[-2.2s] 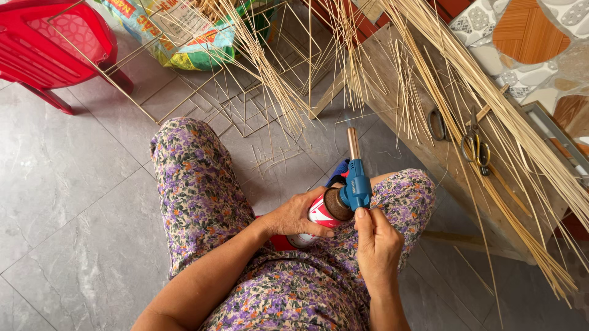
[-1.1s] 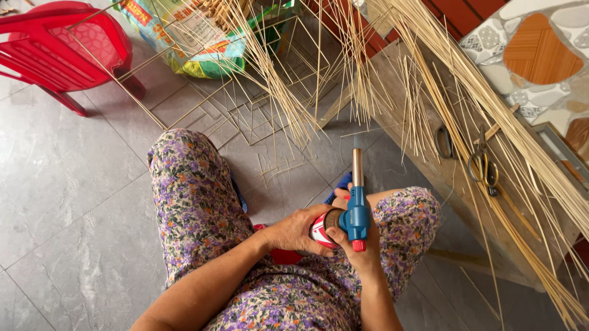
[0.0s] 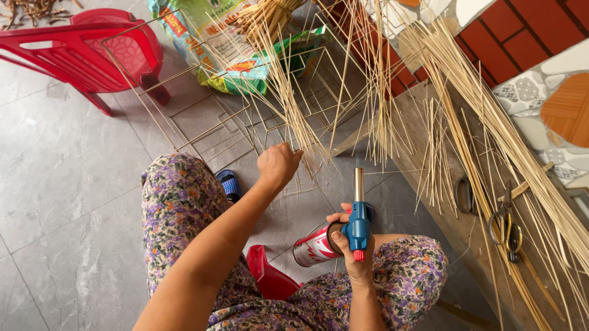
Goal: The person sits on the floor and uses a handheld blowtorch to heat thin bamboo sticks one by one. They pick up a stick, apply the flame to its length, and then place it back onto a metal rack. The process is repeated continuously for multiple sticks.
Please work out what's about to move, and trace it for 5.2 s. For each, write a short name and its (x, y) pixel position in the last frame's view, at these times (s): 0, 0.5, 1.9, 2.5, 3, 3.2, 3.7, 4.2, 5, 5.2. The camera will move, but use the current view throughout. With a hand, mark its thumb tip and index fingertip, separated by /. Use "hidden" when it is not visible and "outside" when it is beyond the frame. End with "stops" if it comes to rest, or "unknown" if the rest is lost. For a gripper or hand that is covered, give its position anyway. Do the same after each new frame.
blue blowtorch with red and white gas canister: (342, 236) (344, 242) (402, 251) (428, 245) (369, 236) (376, 239) stops
thin bamboo stick: hidden (264, 116) (361, 188) (317, 185) (383, 172) (395, 153) (420, 159) (424, 138) (448, 133) (447, 131)
left hand: (302, 152)/(287, 157) (289, 152)/(284, 159) (270, 232)/(277, 234) (260, 227)/(267, 229) (342, 258)/(351, 220) (350, 259)/(357, 223) (355, 260)/(361, 224) stops
right hand: (334, 231)/(343, 207) (336, 239)/(344, 210) (403, 248)/(410, 216) (431, 239)/(439, 211) (358, 230)/(368, 206) (372, 237)/(392, 203) (391, 261)/(398, 273) (396, 263)/(395, 273) stops

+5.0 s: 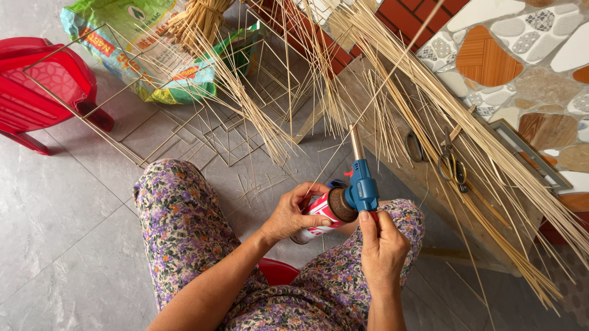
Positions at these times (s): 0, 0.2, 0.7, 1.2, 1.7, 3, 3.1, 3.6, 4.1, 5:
blue blowtorch with red and white gas canister: (345, 200) (345, 200) (343, 201) (337, 222) (333, 227) (380, 194) (369, 201) (329, 237) (329, 230) (316, 222)
thin bamboo stick: (377, 92) (376, 91) (373, 88) (326, 95) (321, 126) (330, 155) (326, 154) (329, 138) (329, 131) (285, 169)
right hand: (363, 214)/(364, 223) (364, 213)/(363, 223) (342, 220)/(372, 203) (332, 221)/(336, 193) (329, 226)/(326, 204) (381, 186)/(379, 165) (369, 197)/(366, 174) (324, 237)/(317, 213) (324, 229)/(319, 210) (316, 215)/(310, 194)

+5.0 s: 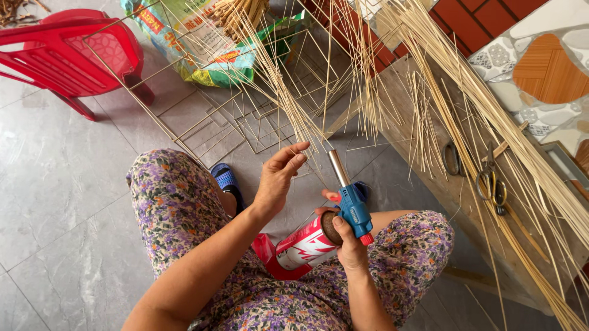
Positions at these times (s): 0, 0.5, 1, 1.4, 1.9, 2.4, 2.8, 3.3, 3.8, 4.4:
blue blowtorch with red and white gas canister: (336, 225) (348, 212) (337, 223) (330, 221) (342, 219) (350, 214) (357, 208) (348, 203) (347, 204) (344, 205)
thin bamboo stick: (310, 165) (258, 176) (181, 175) (200, 170) (210, 165) (215, 163) (198, 128) (147, 65) (204, 82) (204, 82)
left hand: (303, 157)/(307, 146) (312, 180)/(320, 174) (249, 147)/(259, 141) (253, 149)/(262, 142) (253, 150)/(263, 146) (251, 151)/(260, 149) (189, 107)/(177, 98) (170, 69)/(157, 65) (208, 76)/(206, 82) (277, 129)/(275, 131)
right hand: (337, 218)/(334, 195) (354, 207)/(350, 177) (332, 221)/(332, 195) (324, 217)/(326, 195) (338, 212)/(340, 191) (348, 205)/(351, 186) (359, 199)/(360, 181) (348, 196)/(349, 177) (345, 197)/(348, 177) (342, 197)/(343, 177)

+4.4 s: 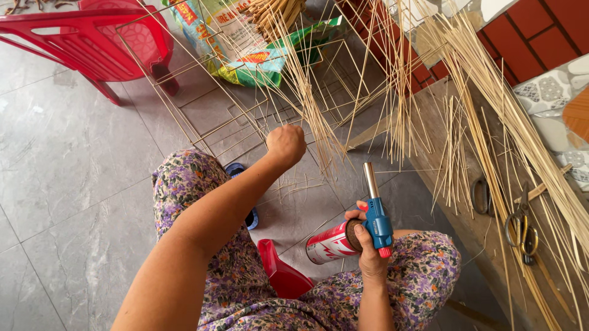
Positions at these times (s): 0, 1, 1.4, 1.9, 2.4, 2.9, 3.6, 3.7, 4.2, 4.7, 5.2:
blue blowtorch with red and white gas canister: (359, 233) (357, 232) (371, 250) (383, 255) (430, 251) (425, 254) (405, 248) (424, 241) (402, 247) (366, 248) (380, 236)
thin bamboo stick: hidden (272, 67) (367, 105) (403, 154) (407, 169) (400, 171) (397, 154) (398, 158) (401, 145) (341, 182) (314, 181)
left hand: (298, 139)/(296, 142) (287, 98)/(287, 99) (317, 157)/(320, 157) (316, 193)/(322, 192) (307, 202)/(316, 201) (303, 203)/(313, 201) (308, 194)/(317, 198) (307, 196)/(317, 201) (314, 194)/(322, 192) (327, 165)/(329, 162) (336, 188)/(343, 187)
right hand: (359, 226)/(362, 203) (356, 225)/(359, 204) (371, 248)/(373, 217) (383, 253)/(383, 226) (434, 244)/(437, 217) (428, 249)/(430, 221) (407, 244)/(408, 215) (428, 236)/(428, 208) (403, 244)/(402, 214) (369, 245)/(367, 214) (389, 231)/(384, 201)

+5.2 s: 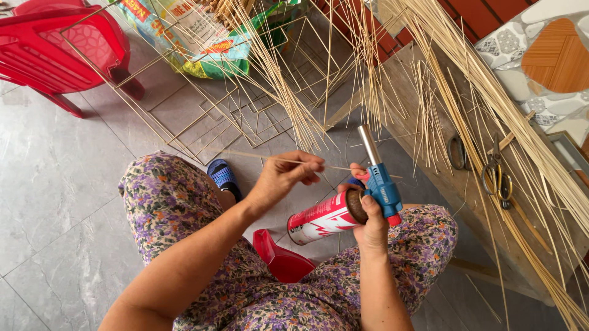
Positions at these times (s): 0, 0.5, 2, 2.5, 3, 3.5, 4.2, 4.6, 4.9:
blue blowtorch with red and white gas canister: (361, 204) (338, 220) (345, 215) (347, 215) (366, 208) (357, 207) (357, 206) (352, 206) (350, 206)
thin bamboo stick: (290, 162) (246, 134) (252, 136) (248, 137) (238, 138) (236, 139) (148, 78) (145, 61) (138, 85)
left hand: (312, 165)/(319, 163) (266, 130)/(271, 127) (270, 134)/(275, 129) (269, 135)/(274, 130) (263, 135)/(269, 131) (263, 137)/(268, 132) (194, 90)/(179, 74) (176, 81)/(165, 80) (175, 83)/(165, 89)
right hand: (367, 197)/(361, 170) (335, 218)/(332, 190) (345, 212)/(342, 185) (346, 211)/(343, 185) (368, 200)/(366, 179) (357, 200)/(355, 179) (360, 197)/(357, 178) (353, 198)/(350, 179) (350, 200)/(347, 180)

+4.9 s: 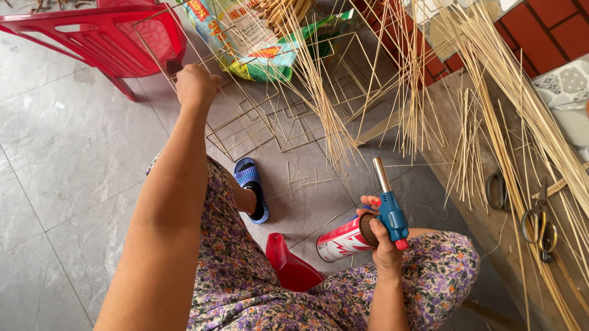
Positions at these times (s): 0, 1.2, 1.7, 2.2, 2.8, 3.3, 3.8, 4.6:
blue blowtorch with red and white gas canister: (373, 227) (371, 228) (369, 227) (370, 225) (369, 226) (372, 227) (361, 233) (378, 226)
thin bamboo stick: (189, 78) (179, 93) stops
thin bamboo stick: hidden hidden hidden hidden (285, 83) (274, 88) (375, 130) (384, 144)
left hand: (220, 80)/(210, 84) (316, 143)/(313, 150) (317, 140)/(306, 131) (322, 120)/(309, 114) (316, 119)/(321, 130) (309, 126)/(307, 133) (310, 164)/(310, 163) (312, 170)/(311, 170)
right hand: (373, 221)/(373, 199) (371, 222)/(370, 199) (368, 221)/(369, 199) (370, 222)/(369, 198) (368, 222)/(369, 198) (372, 222)/(372, 198) (359, 231)/(353, 206) (379, 221)/(377, 198)

